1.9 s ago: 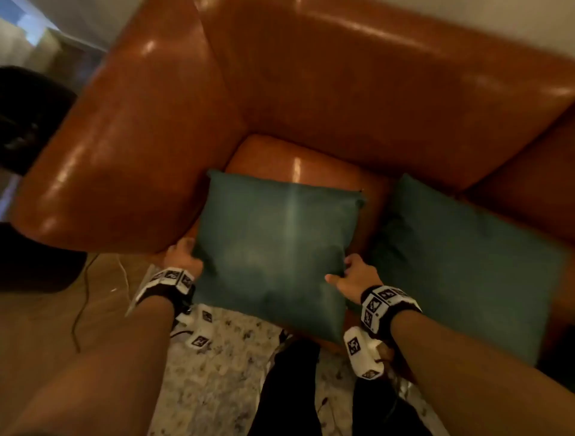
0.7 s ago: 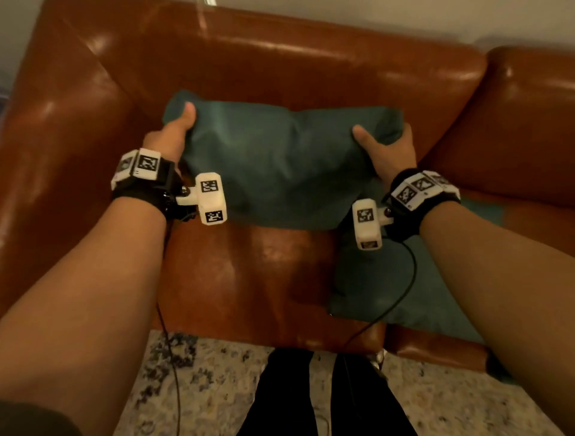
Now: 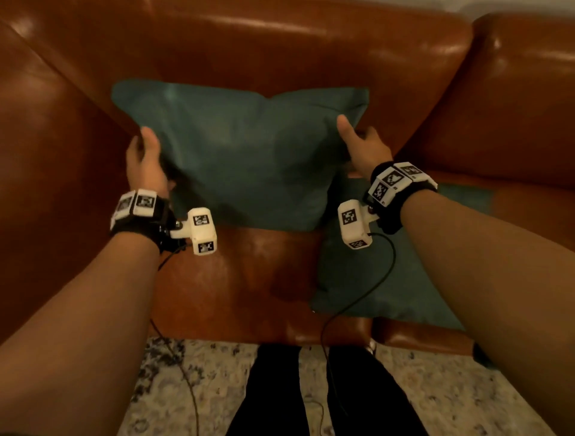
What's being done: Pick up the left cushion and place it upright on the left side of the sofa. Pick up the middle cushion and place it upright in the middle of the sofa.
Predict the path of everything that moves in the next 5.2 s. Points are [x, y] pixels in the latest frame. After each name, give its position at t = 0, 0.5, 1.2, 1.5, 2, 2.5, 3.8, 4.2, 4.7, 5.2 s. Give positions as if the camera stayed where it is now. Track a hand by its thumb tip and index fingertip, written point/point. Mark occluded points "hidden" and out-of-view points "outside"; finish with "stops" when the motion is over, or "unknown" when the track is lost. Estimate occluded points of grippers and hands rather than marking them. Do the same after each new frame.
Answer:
teal cushion: [244, 155] [298, 213] stops
teal cushion: [400, 261] [400, 261] [455, 197] [433, 169] [420, 163] stops
left hand: [151, 122]/[154, 136] [342, 231]/[334, 236] [410, 193]/[361, 185] [396, 173]/[351, 163] [398, 218]/[387, 230] [515, 303]/[518, 303] [537, 296]/[521, 283] outside/[551, 241] outside outside
right hand: [334, 117]/[352, 132] [457, 223]/[458, 227] [517, 201]/[532, 198] [509, 170]/[518, 168] [506, 233]/[506, 228] outside outside outside outside outside

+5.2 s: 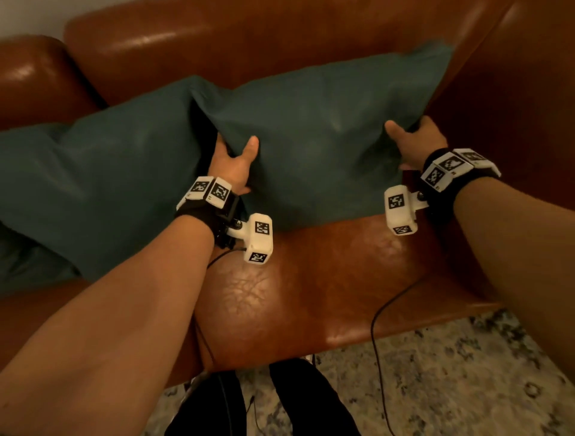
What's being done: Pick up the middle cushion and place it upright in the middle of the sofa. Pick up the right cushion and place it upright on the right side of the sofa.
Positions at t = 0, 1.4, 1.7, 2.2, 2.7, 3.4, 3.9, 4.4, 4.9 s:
teal cushion: [27, 265] outside outside outside outside outside stops
teal cushion: [99, 180] [99, 180] [99, 180] [99, 180] [99, 180] [99, 180] [127, 183] [124, 168] [134, 170]
left hand: [255, 135]/[233, 127] outside outside outside outside [6, 254]/[5, 254] outside/[21, 199] [11, 196]/[14, 193] [24, 210]/[28, 203]
right hand: [384, 116]/[402, 121] outside/[3, 200] outside outside outside [104, 236]/[105, 245] [147, 160]/[196, 146] [136, 160]/[196, 135] [150, 172]/[211, 150]

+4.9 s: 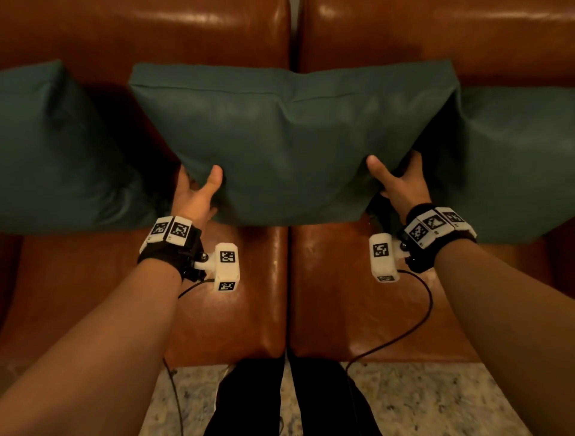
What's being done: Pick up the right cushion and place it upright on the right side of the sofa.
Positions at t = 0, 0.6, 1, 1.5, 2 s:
teal cushion: [292, 144] [275, 144] stops
teal cushion: [517, 162] [517, 162] [517, 162] [529, 157] [562, 158]
left hand: [221, 165]/[200, 156] [304, 231]/[309, 234] [438, 183]/[399, 176] [505, 146]/[458, 154] [531, 133]/[473, 148]
right hand: [367, 158]/[401, 145] [388, 244]/[390, 245] outside/[571, 217] outside outside

